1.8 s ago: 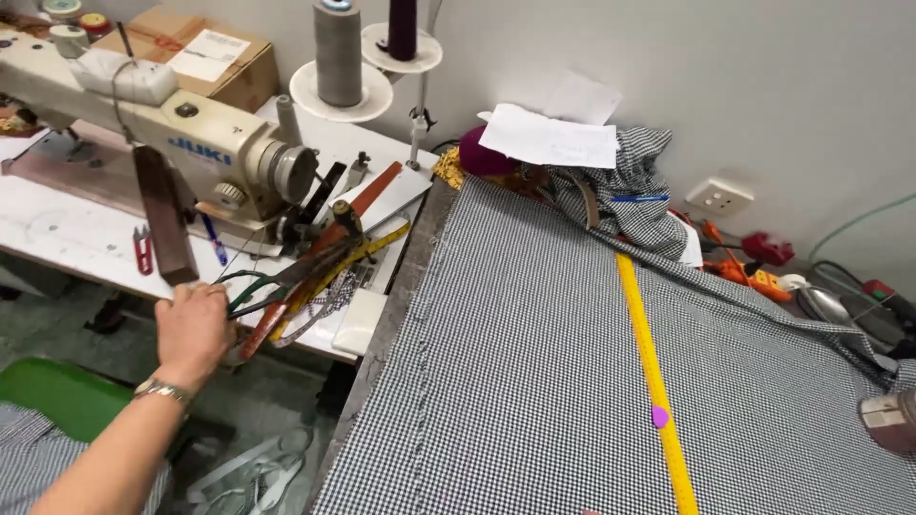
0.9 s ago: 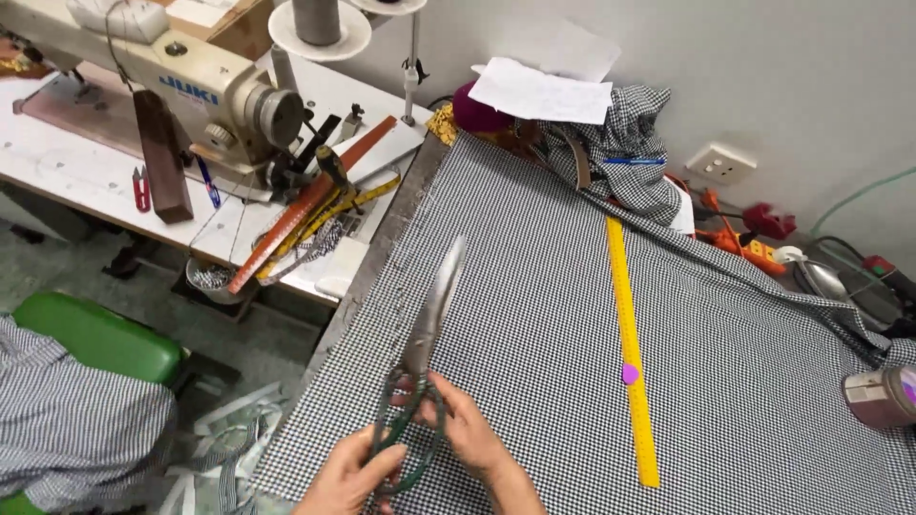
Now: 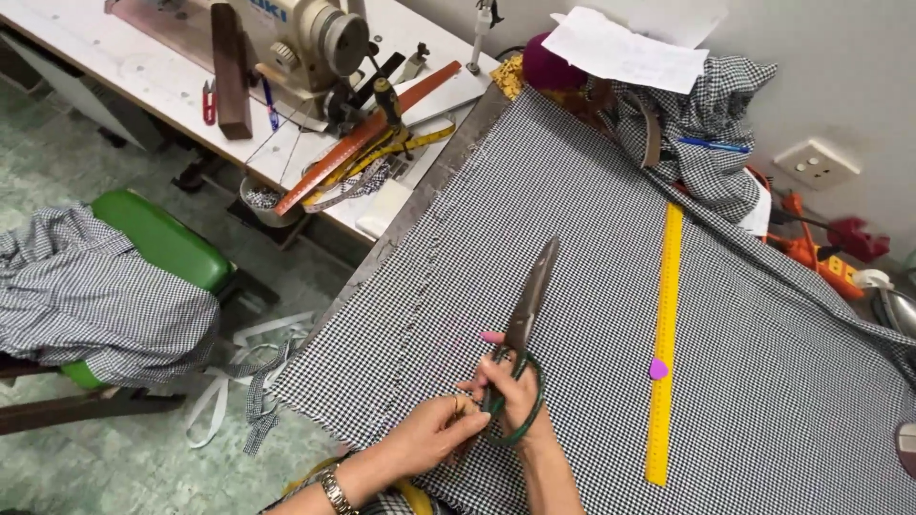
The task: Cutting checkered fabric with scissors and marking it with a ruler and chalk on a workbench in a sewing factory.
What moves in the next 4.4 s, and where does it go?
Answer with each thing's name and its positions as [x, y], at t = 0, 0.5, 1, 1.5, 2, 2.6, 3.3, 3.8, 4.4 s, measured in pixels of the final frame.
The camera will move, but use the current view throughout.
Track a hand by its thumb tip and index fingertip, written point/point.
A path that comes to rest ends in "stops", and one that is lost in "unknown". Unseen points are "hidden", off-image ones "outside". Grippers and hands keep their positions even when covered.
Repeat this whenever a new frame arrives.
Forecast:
large green-handled tailor's scissors: [517, 343] [553, 357] [542, 366] [535, 397] [526, 445] [572, 497] [584, 512] [550, 494] [486, 439]
left hand: [486, 418]/[469, 432] [375, 394]/[377, 400] [389, 393]/[388, 367] [474, 471]/[488, 407] [409, 468]/[430, 408] [350, 365]/[376, 327] [427, 418]/[462, 395] [382, 426]/[422, 394] [319, 342]/[342, 316]
right hand: [482, 358]/[483, 334] [528, 364]/[531, 364] [519, 374]/[518, 373] [512, 416]/[509, 412] [503, 476]/[500, 474] [537, 502]/[544, 501] [549, 504]/[557, 495] [520, 491]/[526, 490] [459, 438]/[459, 444]

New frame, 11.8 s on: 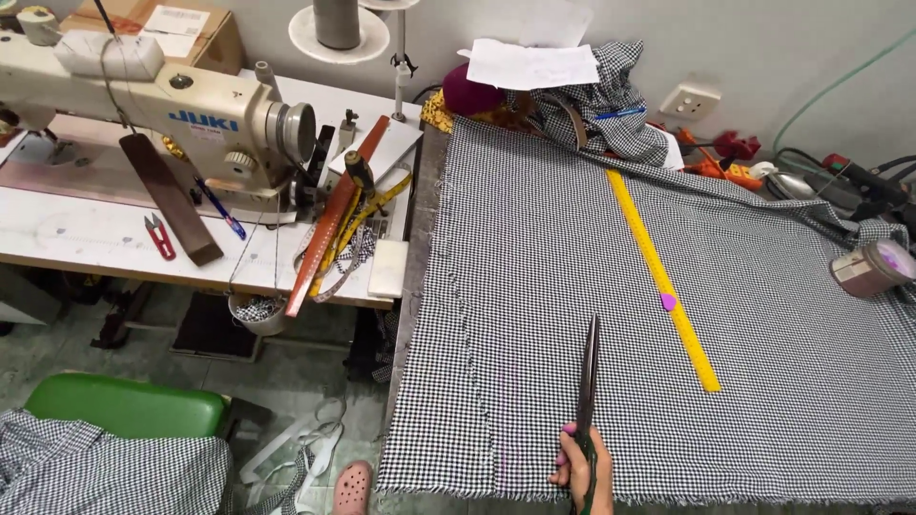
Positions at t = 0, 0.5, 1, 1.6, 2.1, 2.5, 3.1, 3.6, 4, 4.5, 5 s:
large green-handled tailor's scissors: [584, 415] [587, 421] [585, 429] [564, 508] outside outside outside outside outside stops
right hand: [563, 432]/[562, 428] [565, 435]/[565, 431] [561, 443]/[562, 443] outside outside outside outside outside outside outside outside

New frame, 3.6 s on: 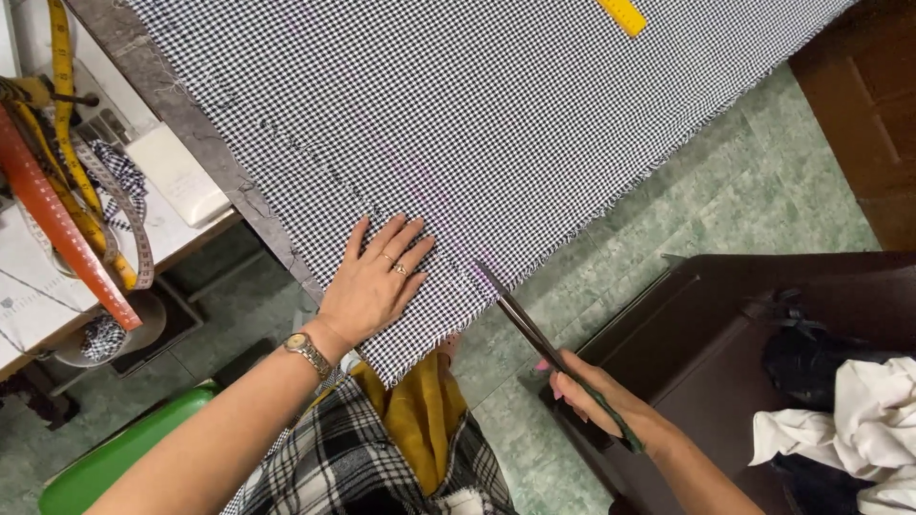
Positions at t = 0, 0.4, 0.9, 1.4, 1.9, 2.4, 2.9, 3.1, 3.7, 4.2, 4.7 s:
right hand: [555, 376]/[548, 375] [552, 378]/[528, 375] [556, 375]/[538, 365] [551, 375]/[555, 355] [552, 373]/[558, 353] [549, 372]/[535, 364] [554, 370]/[535, 357] [555, 371]/[536, 359] [550, 376]/[531, 375] [543, 378]/[536, 371] [543, 372]/[557, 361]

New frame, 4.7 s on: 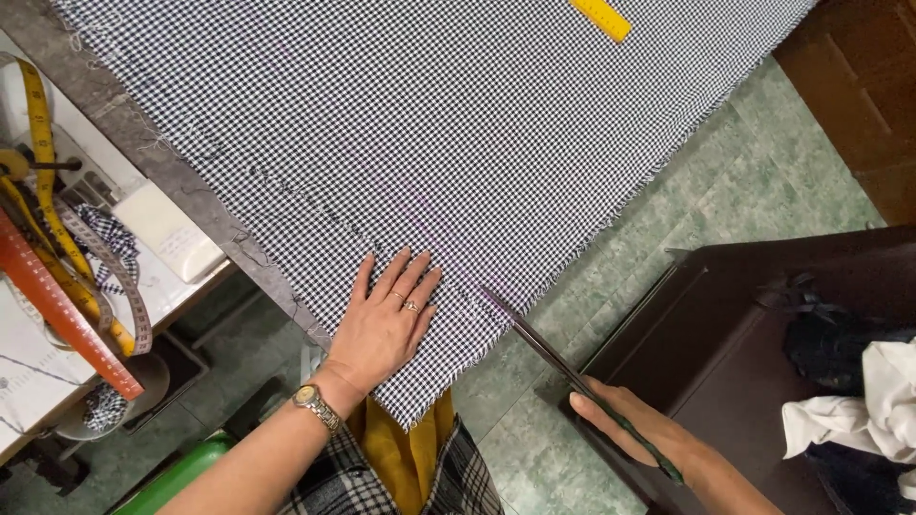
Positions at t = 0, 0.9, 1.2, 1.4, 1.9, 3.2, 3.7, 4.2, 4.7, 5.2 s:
large green-handled tailor's scissors: [572, 376] [578, 381] [565, 370] [553, 356] [552, 355] [529, 328] [503, 300] [491, 292] [486, 280] [459, 260]
left hand: [437, 311]/[440, 268] [436, 313]/[441, 269] [435, 312]/[437, 266] [435, 311]/[435, 263] [436, 309]/[437, 264] [359, 243]/[368, 206] [361, 242]/[365, 201] stops
right hand: [576, 396]/[586, 379] [576, 409]/[587, 408] [576, 406]/[570, 372] [550, 372]/[545, 364] [578, 419]/[547, 377] [543, 369]/[528, 333] [542, 372]/[507, 319] [523, 403]/[491, 313] [512, 310]/[492, 294] [487, 357]/[465, 284]

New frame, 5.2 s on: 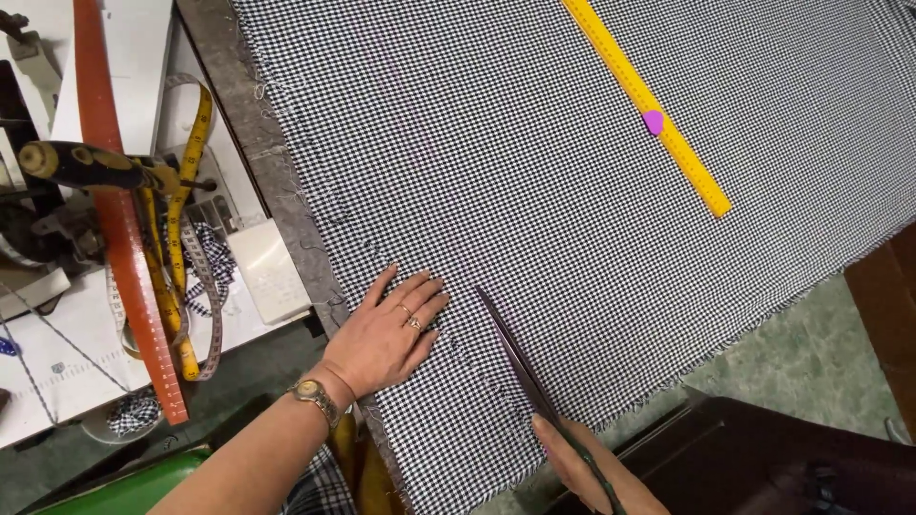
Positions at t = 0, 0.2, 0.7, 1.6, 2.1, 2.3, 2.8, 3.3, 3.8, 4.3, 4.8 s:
large green-handled tailor's scissors: [545, 405] [546, 403] [531, 362] [526, 358] [500, 317] [504, 322] [485, 296] [478, 289] [459, 248] [462, 248] [442, 210]
left hand: [440, 336]/[449, 295] [439, 332]/[450, 293] [401, 256]/[407, 221] [399, 262]/[404, 224] [397, 261]/[400, 226] [396, 262]/[399, 225] [392, 269]/[392, 232] stops
right hand: outside/[539, 425] outside/[543, 418] [540, 404]/[538, 372] [522, 460]/[527, 381] [500, 421]/[500, 335] [493, 408]/[496, 339] [474, 307]/[472, 338] [471, 303]/[477, 336] [440, 262]/[467, 303] [446, 256]/[468, 298] [427, 211]/[446, 260]

